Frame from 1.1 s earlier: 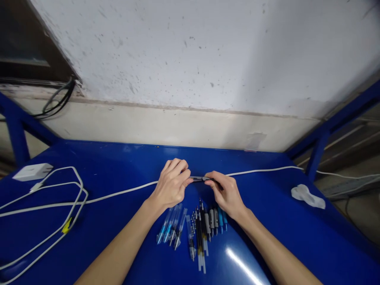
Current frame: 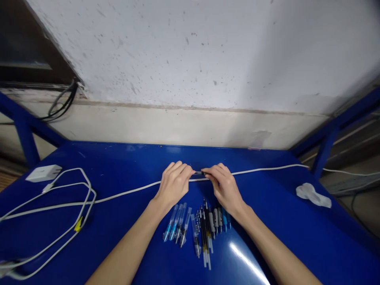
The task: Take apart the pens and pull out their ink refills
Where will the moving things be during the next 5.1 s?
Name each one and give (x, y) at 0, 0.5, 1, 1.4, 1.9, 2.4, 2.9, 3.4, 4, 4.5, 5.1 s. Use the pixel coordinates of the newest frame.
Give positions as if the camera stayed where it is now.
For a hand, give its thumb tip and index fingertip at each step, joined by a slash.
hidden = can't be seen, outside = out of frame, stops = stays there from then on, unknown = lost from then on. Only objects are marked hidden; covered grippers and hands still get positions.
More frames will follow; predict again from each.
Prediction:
grey and black pen grip section: (204, 173) (206, 177) (203, 176) (206, 179) (206, 180) (206, 178) (206, 178) (210, 177) (211, 176) (222, 178) (208, 208)
black ink refill: hidden hidden hidden hidden hidden hidden (201, 175) (199, 173) (198, 172) (192, 166) (196, 169)
left hand: (192, 169)/(190, 177) (192, 172)/(190, 181) (194, 171)/(191, 180) (194, 172)/(192, 181) (194, 172)/(190, 182) (200, 176)/(203, 170) (198, 175)/(198, 175) (191, 169)/(191, 173) (189, 169)/(190, 173) (180, 165)/(184, 169) (183, 167)/(188, 172)
right hand: (208, 174)/(201, 173) (205, 176)/(202, 176) (205, 177)/(201, 175) (205, 176)/(203, 176) (207, 177)/(203, 178) (207, 177)/(201, 175) (207, 177)/(202, 175) (209, 175)/(206, 175) (210, 174)/(207, 175) (210, 175)/(209, 181) (195, 216)/(196, 218)

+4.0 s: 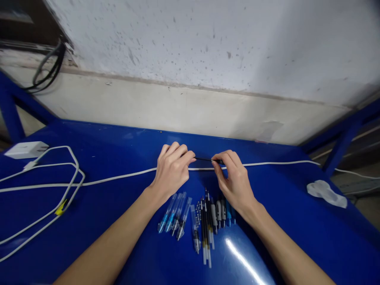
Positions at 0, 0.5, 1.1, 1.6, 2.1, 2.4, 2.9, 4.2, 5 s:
grey and black pen grip section: (218, 162) (231, 165) (212, 198) (207, 199) (232, 175) (234, 189) (238, 216) stops
black ink refill: (202, 159) (197, 150) (201, 156) (201, 157) (200, 156) (205, 157) (209, 158) (218, 201) (215, 210)
left hand: (192, 155)/(192, 160) (181, 150)/(186, 155) (185, 153)/(190, 158) (186, 153)/(190, 160) (186, 154)/(190, 160) (191, 157)/(193, 163) (199, 162)/(201, 163) (194, 155)/(198, 149) (194, 156)/(199, 151)
right hand: (216, 162)/(212, 163) (215, 163)/(213, 169) (196, 208)/(197, 209) (191, 210)/(191, 210) (217, 173)/(218, 184) (237, 185)/(239, 193) (222, 156)/(219, 158) (212, 171)/(213, 175) (208, 177)/(209, 181)

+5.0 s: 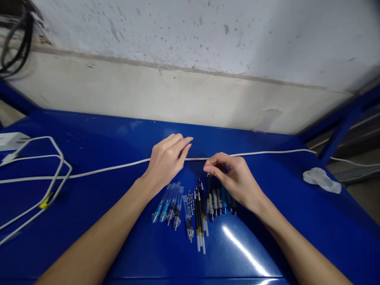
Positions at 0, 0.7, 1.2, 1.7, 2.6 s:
black ink refill: (210, 198) (207, 210) (206, 210) (205, 210) (208, 208)
left hand: (189, 144)/(194, 140) (190, 145)/(194, 141) (190, 145)/(195, 142) (190, 145)/(194, 141) (162, 159)/(171, 137)
right hand: (203, 166)/(205, 170) (199, 184)/(200, 187) (196, 182)/(201, 186) (198, 174)/(205, 184) (222, 151)/(225, 162)

